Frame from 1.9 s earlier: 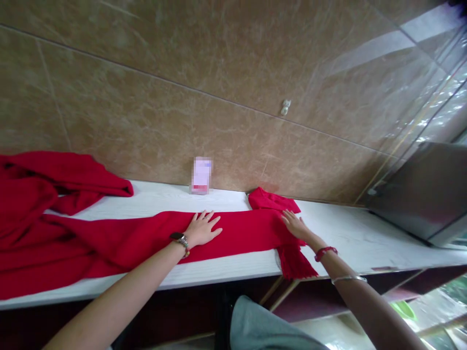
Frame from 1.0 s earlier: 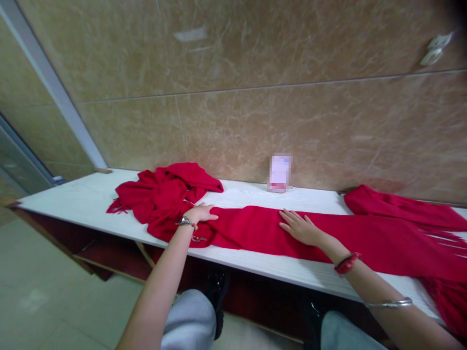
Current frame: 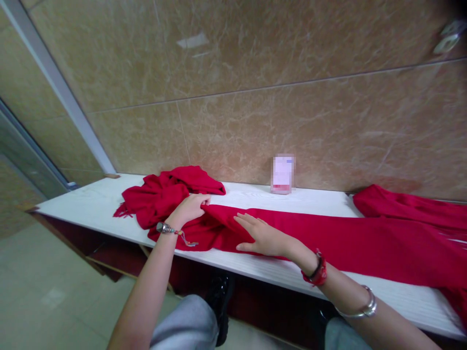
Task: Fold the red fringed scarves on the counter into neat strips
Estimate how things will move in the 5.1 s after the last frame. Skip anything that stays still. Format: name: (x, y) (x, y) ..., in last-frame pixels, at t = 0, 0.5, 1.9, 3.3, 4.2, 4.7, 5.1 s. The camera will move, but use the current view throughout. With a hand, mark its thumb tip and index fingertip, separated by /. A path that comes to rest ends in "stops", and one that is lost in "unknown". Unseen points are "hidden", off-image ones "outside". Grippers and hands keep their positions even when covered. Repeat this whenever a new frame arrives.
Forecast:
long red fringed scarf: (226, 227) (223, 229) (261, 228) (263, 225) (269, 221) (268, 219) (267, 215)
left hand: (200, 208)/(207, 209) (195, 231)/(202, 229) (255, 228)/(258, 223) (262, 247)/(261, 224) (261, 224)/(264, 229) (256, 225)/(262, 230) (257, 223)/(259, 219)
right hand: (240, 243)/(234, 219) (245, 252)/(234, 238) (279, 227)/(278, 214) (298, 230)/(293, 215) (287, 245)/(279, 228) (316, 232)/(291, 223) (337, 220)/(313, 216)

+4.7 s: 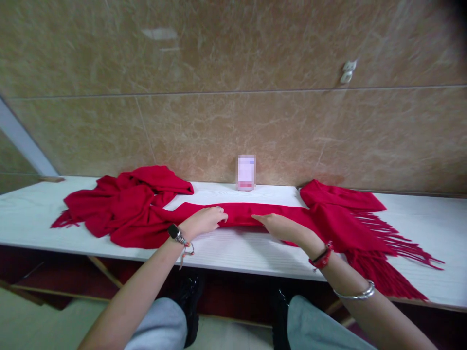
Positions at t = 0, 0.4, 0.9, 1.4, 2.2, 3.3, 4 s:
long red fringed scarf: (230, 215) (229, 212) (227, 215) (215, 215) (221, 213) (224, 216) (233, 211)
narrow folded red fringed scarf: (340, 198) (340, 198) (340, 198) (340, 198) (340, 198) (349, 198) (371, 223)
left hand: (218, 222)/(224, 226) (219, 219)/(221, 216) (206, 217)/(209, 209) (198, 213)/(202, 215) (202, 209)/(207, 210) (303, 218)/(302, 205) (266, 211)/(268, 202)
right hand: (268, 222)/(250, 216) (283, 211)/(267, 209) (282, 214)/(271, 204) (232, 226)/(227, 203) (252, 229)/(241, 202) (319, 191)/(324, 187) (335, 202)/(343, 193)

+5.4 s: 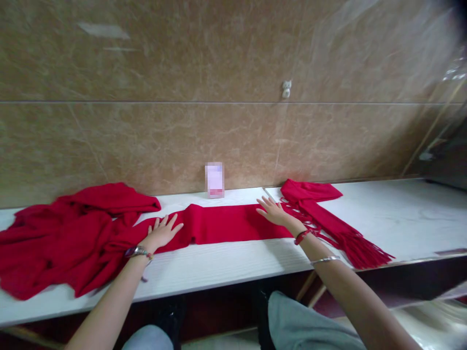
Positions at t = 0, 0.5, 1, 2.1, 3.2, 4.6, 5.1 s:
long red fringed scarf: (193, 226) (182, 234) (196, 231) (200, 230) (195, 228) (190, 230) (190, 231)
left hand: (182, 222)/(176, 213) (169, 232)/(168, 220) (205, 233)/(202, 220) (204, 226)/(203, 216) (213, 244)/(221, 234) (223, 236)/(223, 239) (223, 236)/(224, 237)
right hand: (258, 212)/(257, 202) (244, 230)/(236, 225) (246, 236)/(239, 228) (257, 213)/(255, 205) (244, 232)/(238, 218) (238, 236)/(240, 238) (237, 237)/(240, 238)

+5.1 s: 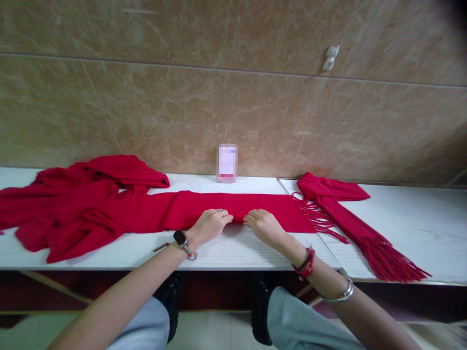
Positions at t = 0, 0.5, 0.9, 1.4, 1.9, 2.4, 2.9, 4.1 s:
left hand: (229, 220)/(230, 221) (230, 221)/(231, 223) (232, 225)/(232, 224) (233, 225)/(235, 223) (230, 220)/(235, 222) (250, 217)/(250, 219) (259, 216)/(260, 218) (263, 210)/(263, 213)
right hand: (244, 223)/(246, 225) (242, 224)/(242, 223) (242, 224)/(243, 226) (262, 224)/(258, 224) (264, 219)/(265, 224) (268, 219)/(266, 220) (272, 219)/(269, 217) (290, 212)/(287, 215)

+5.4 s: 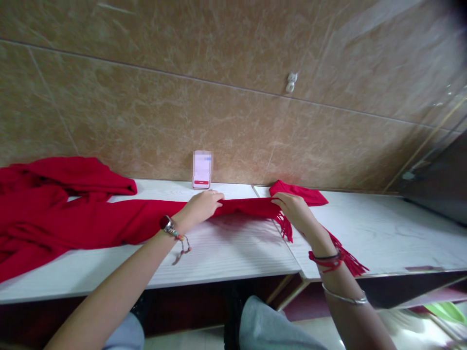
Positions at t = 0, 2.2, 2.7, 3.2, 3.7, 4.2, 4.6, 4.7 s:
long red fringed scarf: (157, 220) (142, 222) (141, 220) (146, 221) (142, 220) (140, 218) stops
left hand: (221, 205)/(222, 206) (192, 219)/(194, 207) (190, 218)/(188, 206) (190, 217)/(187, 205) (190, 218)/(187, 204) (182, 215)/(180, 202) (180, 214)/(183, 202) (187, 213)/(192, 203)
right hand: (274, 199)/(271, 203) (253, 221)/(251, 223) (214, 215)/(212, 206) (237, 207)/(236, 197) unknown

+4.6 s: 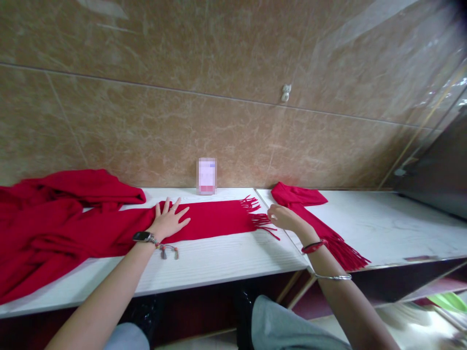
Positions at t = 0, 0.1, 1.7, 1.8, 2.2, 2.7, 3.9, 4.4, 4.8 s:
long red fringed scarf: (152, 224) (154, 222) (155, 225) (155, 223) (156, 222) (160, 224) hidden (167, 226) (165, 225)
left hand: (190, 219)/(190, 208) (197, 218)/(200, 208) (209, 230)/(211, 217) unknown
right hand: (271, 217)/(268, 220) (265, 216)/(260, 218) (265, 215)/(259, 215) (260, 219)/(255, 221) (277, 212)/(272, 214) (248, 206)/(243, 208) (219, 237)/(215, 234) (207, 234)/(202, 236) (205, 235)/(204, 237)

